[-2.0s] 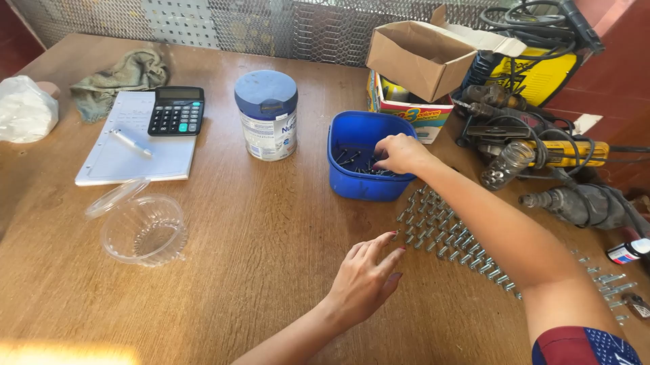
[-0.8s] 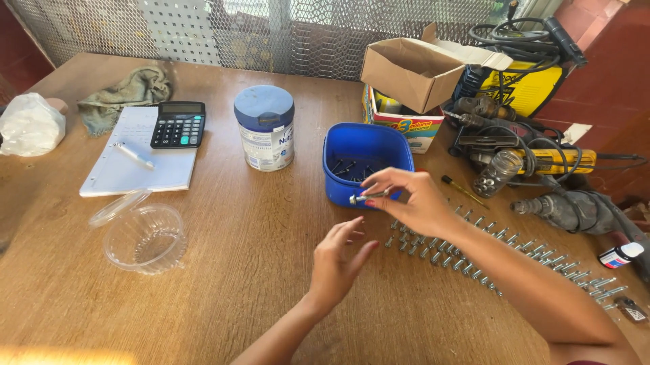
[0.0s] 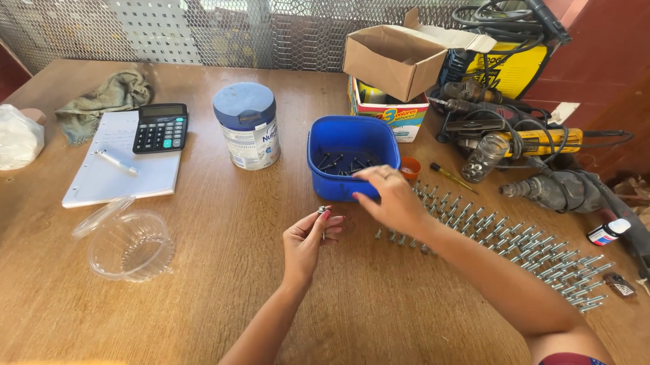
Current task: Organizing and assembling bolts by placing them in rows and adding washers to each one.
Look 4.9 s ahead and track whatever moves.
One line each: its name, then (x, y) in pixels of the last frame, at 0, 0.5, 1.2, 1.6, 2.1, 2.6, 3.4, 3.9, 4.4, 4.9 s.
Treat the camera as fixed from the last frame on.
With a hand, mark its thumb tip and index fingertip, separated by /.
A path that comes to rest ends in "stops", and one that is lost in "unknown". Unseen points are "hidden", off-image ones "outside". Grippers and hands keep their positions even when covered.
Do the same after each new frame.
steel bolt with washer: (324, 212) (327, 221) (336, 218) (311, 204) (291, 192) (258, 209) (255, 210) (253, 207) (252, 211) (251, 215)
left hand: (327, 213)/(332, 207) (330, 217)/(337, 208) (338, 223)/(344, 214) (312, 210)/(302, 190) (290, 198)/(284, 185) (262, 202)/(259, 196) (255, 212)/(255, 203) (254, 208)/(253, 203) (250, 199)/(244, 189) (263, 199)/(261, 191)
right hand: (357, 193)/(353, 177) (349, 189)/(351, 182) (382, 164)/(378, 159) (328, 185)/(316, 181) (299, 193)/(293, 183) (312, 153)/(308, 150) (322, 188)/(320, 183) (320, 185)/(320, 183) (332, 183)/(331, 175) (324, 149)/(321, 136)

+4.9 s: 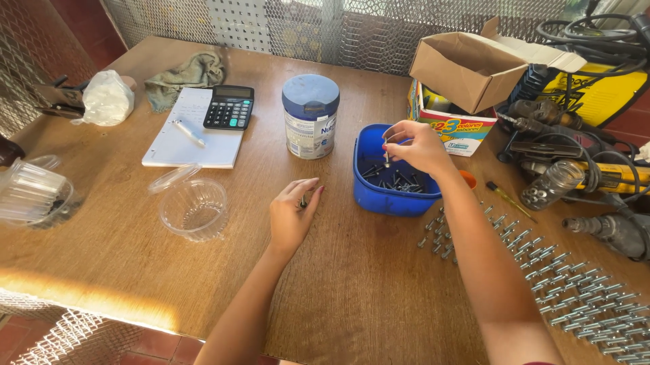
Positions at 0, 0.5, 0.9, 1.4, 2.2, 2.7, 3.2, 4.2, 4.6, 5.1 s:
steel bolt with washer: (387, 157) (348, 191) (328, 199) (293, 203) stops
steel bolt with washer: hidden hidden hidden hidden hidden hidden hidden (324, 195) (276, 186) (284, 210)
left hand: (320, 188)/(319, 179) (329, 191)/(330, 187) (329, 198)/(327, 190) (294, 197)/(293, 193) (296, 203)/(295, 197) (295, 202)/(294, 196) (298, 204)/(292, 193) (328, 201)/(326, 194) (277, 188)/(277, 182) (286, 205)/(287, 201)
right hand: (385, 149)/(383, 136) (353, 184)/(349, 177) (330, 195)/(328, 190) (366, 161)/(365, 155) (379, 189)/(375, 180) (383, 188)/(379, 183) (386, 179)/(379, 176) (327, 194)/(323, 190) (370, 161)/(368, 154) (384, 186)/(381, 176)

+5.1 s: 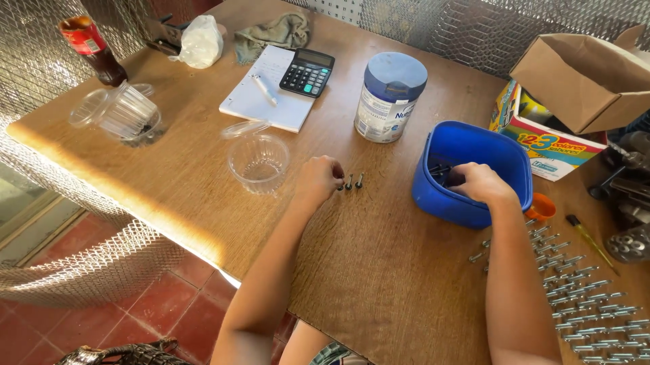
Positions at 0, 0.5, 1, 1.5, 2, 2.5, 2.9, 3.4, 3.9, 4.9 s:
steel bolt with washer: hidden hidden hidden hidden (388, 161) (366, 174) (331, 171) (330, 183) stops
left hand: (342, 181)/(344, 177) (343, 182)/(342, 177) (344, 181)/(343, 175) (343, 156)/(338, 150) (375, 165)/(372, 152) (364, 167)/(363, 157) (334, 168)/(335, 159) (335, 179)/(335, 173) stops
right hand: (448, 188)/(447, 177) (451, 192)/(447, 182) (448, 194)/(445, 184) (448, 180)/(452, 173) (395, 178)/(393, 171) (384, 185)/(380, 177) (450, 175)/(449, 166) (455, 188)/(453, 181) (456, 191)/(453, 185) (454, 194)/(457, 188)

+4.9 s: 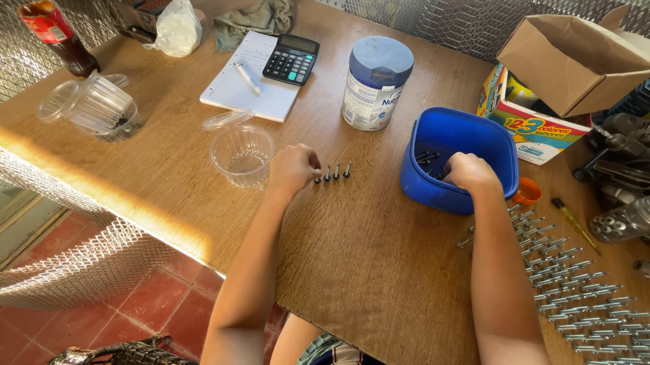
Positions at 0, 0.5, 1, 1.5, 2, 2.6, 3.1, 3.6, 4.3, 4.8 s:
steel bolt with washer: hidden hidden hidden hidden hidden (440, 146) (380, 146) (351, 153) (310, 175) (310, 178)
left hand: (321, 173)/(321, 169) (326, 152)/(321, 146) (328, 145)/(322, 134) (330, 145)/(324, 134) (331, 147)/(326, 135) (335, 148)/(331, 137) (364, 158)/(362, 142) (350, 148)/(347, 140) (313, 169)/(313, 167) (307, 172)/(310, 171)
right hand: (443, 182)/(445, 176) (446, 179)/(448, 171) (445, 178)/(446, 172) (451, 178)/(448, 173) (453, 181)/(449, 174) (447, 153)/(459, 147) (391, 160)/(398, 152) (400, 154)/(403, 142) (447, 166)/(446, 153) (435, 178)/(440, 171)

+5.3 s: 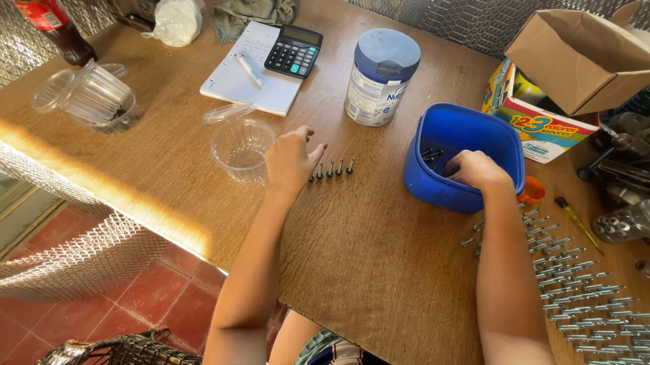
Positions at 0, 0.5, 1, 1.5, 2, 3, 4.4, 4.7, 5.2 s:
steel bolt with washer: hidden hidden (446, 145) (382, 151) (384, 151) (372, 166) hidden hidden hidden
left hand: (323, 147)/(313, 137) (334, 141)/(328, 128) (345, 144)/(344, 135) (375, 157)/(379, 153) (372, 151)/(374, 146) (367, 161)/(372, 161) (378, 160)/(383, 147) (371, 156)/(375, 144) (389, 169)/(390, 157)
right hand: (442, 181)/(443, 173) (444, 184)/(447, 171) (460, 139)/(467, 125) (399, 147)/(406, 139) (390, 158)/(398, 144) (450, 160)/(448, 149) (459, 184)/(450, 175) (475, 178)/(458, 171) (462, 143)/(465, 127)

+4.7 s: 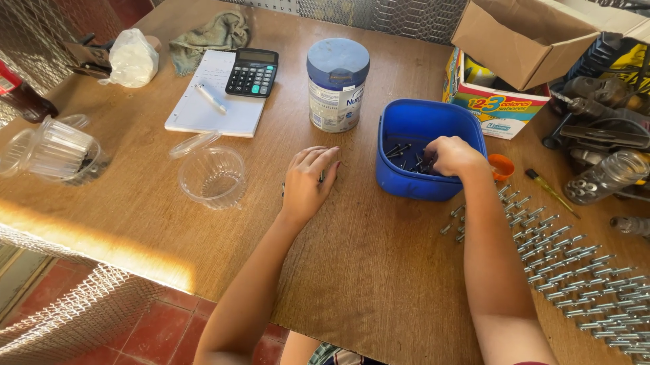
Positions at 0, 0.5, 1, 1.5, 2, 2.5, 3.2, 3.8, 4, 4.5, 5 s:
steel bolt with washer: hidden (398, 134) (362, 162) (361, 169) (351, 172) (346, 173) stops
steel bolt with washer: hidden hidden hidden hidden hidden hidden hidden (389, 172) (369, 167) (360, 171) (358, 168)
left hand: (336, 162)/(337, 150) (354, 172)/(352, 161) (355, 172)/(353, 166) (361, 169)/(360, 166) (353, 164)/(350, 164) (349, 165)/(345, 165) (349, 164)/(344, 162) (375, 169)/(373, 163) (375, 179)/(370, 164) (364, 168)/(363, 163) (356, 167)/(357, 160)
right hand: (443, 165)/(427, 161) (414, 137)/(414, 121) (377, 161)/(370, 150) (400, 147)/(395, 134) (413, 165)/(413, 155) (414, 173)/(415, 160) (441, 161)/(421, 156) (396, 160)/(385, 143) (373, 166)/(363, 151) (402, 136)/(404, 127) (413, 161)/(407, 148)

